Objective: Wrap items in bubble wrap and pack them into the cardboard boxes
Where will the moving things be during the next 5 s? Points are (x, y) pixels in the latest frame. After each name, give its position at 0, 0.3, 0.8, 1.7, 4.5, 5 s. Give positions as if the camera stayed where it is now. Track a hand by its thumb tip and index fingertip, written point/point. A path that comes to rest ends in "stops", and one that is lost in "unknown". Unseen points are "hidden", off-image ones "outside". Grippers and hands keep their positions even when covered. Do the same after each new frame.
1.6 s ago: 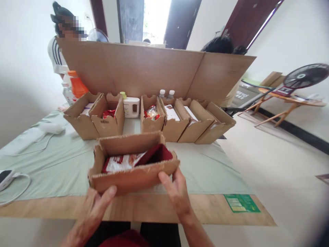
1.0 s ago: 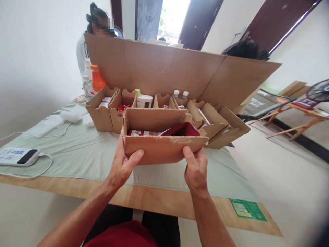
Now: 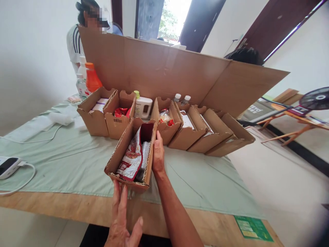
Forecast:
cardboard box with maroon and white pouch: (134, 156) (137, 150) (143, 135) (143, 119) stops
cardboard box with red snack bags: (120, 115) (120, 115) (120, 115) (120, 115) (168, 148) (168, 148)
bubble wrap strip: (62, 119) (62, 119) (62, 119) (62, 119) (46, 150) (147, 204)
left hand: (137, 213)/(124, 186) (141, 205)/(137, 182) (148, 177)/(146, 155) (131, 196)/(138, 187) (33, 144)/(34, 136) (121, 183)/(122, 180)
right hand: (157, 141)/(156, 130) (159, 139)/(156, 129) (159, 147)/(152, 144) (125, 128)/(125, 113) (180, 187)/(179, 183) (153, 207)/(148, 202)

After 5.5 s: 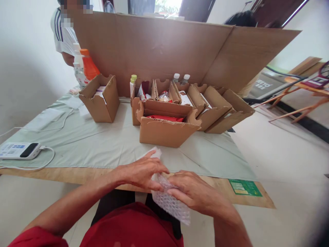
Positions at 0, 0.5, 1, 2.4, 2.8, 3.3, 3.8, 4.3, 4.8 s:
bubble wrap strip: (166, 192) (166, 176) (158, 164) (157, 166) (133, 170) (120, 168) (119, 150) stops
left hand: (162, 190)/(171, 180) (125, 160)/(127, 160) (142, 165)/(145, 150) (120, 166)/(119, 165) (113, 132)/(114, 127) (115, 144)/(119, 138) (108, 167)/(109, 161) (108, 167)/(109, 157) (110, 168)/(112, 160)

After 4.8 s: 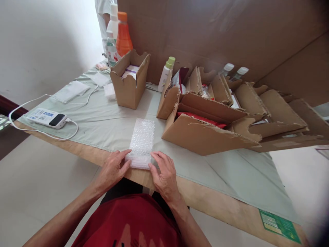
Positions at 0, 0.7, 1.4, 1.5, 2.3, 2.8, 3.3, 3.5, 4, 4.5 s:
cardboard box with red snack bags: (206, 127) (206, 127) (206, 127) (206, 127) (206, 127) (206, 127) (204, 134) (204, 134) (206, 131) (204, 130)
bubble wrap strip: (141, 145) (142, 146) (143, 153) (143, 157) (147, 167) (179, 191) outside (276, 107) (193, 112) (191, 116)
left hand: (129, 160)/(132, 151) (132, 155)/(134, 146) (133, 164)/(138, 153) (133, 163)/(137, 152) (143, 164)/(139, 143) (172, 166)/(187, 146) (178, 135)/(192, 135) (176, 135)/(192, 134) (179, 135)/(192, 132) (180, 134)/(194, 131)
right hand: (151, 163)/(148, 155) (146, 166)/(143, 157) (147, 166)/(144, 158) (148, 167)/(145, 159) (151, 173)/(152, 160) (184, 189)/(182, 186) (313, 138)/(325, 128) (266, 123)/(270, 118) (184, 116)/(186, 119) (183, 118)/(181, 123)

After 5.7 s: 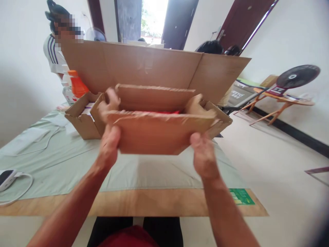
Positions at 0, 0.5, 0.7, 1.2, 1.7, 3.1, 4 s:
cardboard box with red snack bags: (157, 122) (181, 115) (179, 145) (101, 157) (94, 153) (111, 116) (111, 116)
cardboard box with white and purple packs: (85, 117) (85, 117) (85, 117) (85, 117) (85, 117) (85, 117) (76, 129)
right hand: (195, 137)/(188, 126) (215, 135)/(210, 122) (207, 161)/(207, 146) (125, 139)/(130, 130) (114, 131)/(123, 124) (124, 145)/(121, 143) (80, 141)/(75, 146)

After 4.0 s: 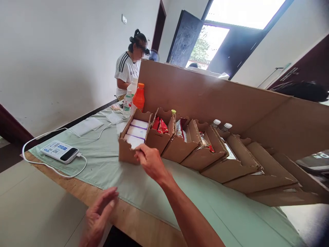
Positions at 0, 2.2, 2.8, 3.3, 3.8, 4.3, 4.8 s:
cardboard box with white and purple packs: (135, 137) (227, 189) stops
bubble wrap strip: (120, 128) (120, 128) (122, 130) (134, 157) (167, 219) (188, 233) (193, 236)
left hand: (113, 200)/(114, 191) (129, 145)/(129, 140) (117, 128)/(115, 129) (142, 167)/(140, 164) outside (145, 205)/(145, 189) (157, 223)/(163, 207)

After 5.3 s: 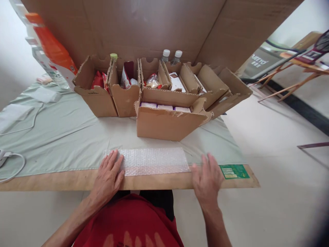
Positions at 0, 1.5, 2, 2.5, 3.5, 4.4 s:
bubble wrap strip: (149, 161) (158, 160) (135, 164) (138, 159) (139, 157) (142, 161)
left hand: (122, 169)/(125, 155) (118, 163)/(113, 149) (129, 158)/(128, 149) (124, 153)/(123, 141) (136, 167)/(140, 156) (131, 165)/(134, 157)
right hand: (192, 163)/(198, 153) (194, 157)/(203, 148) (138, 172)/(140, 155) (149, 162)/(146, 158) (142, 165)/(141, 150) (155, 155)/(158, 157)

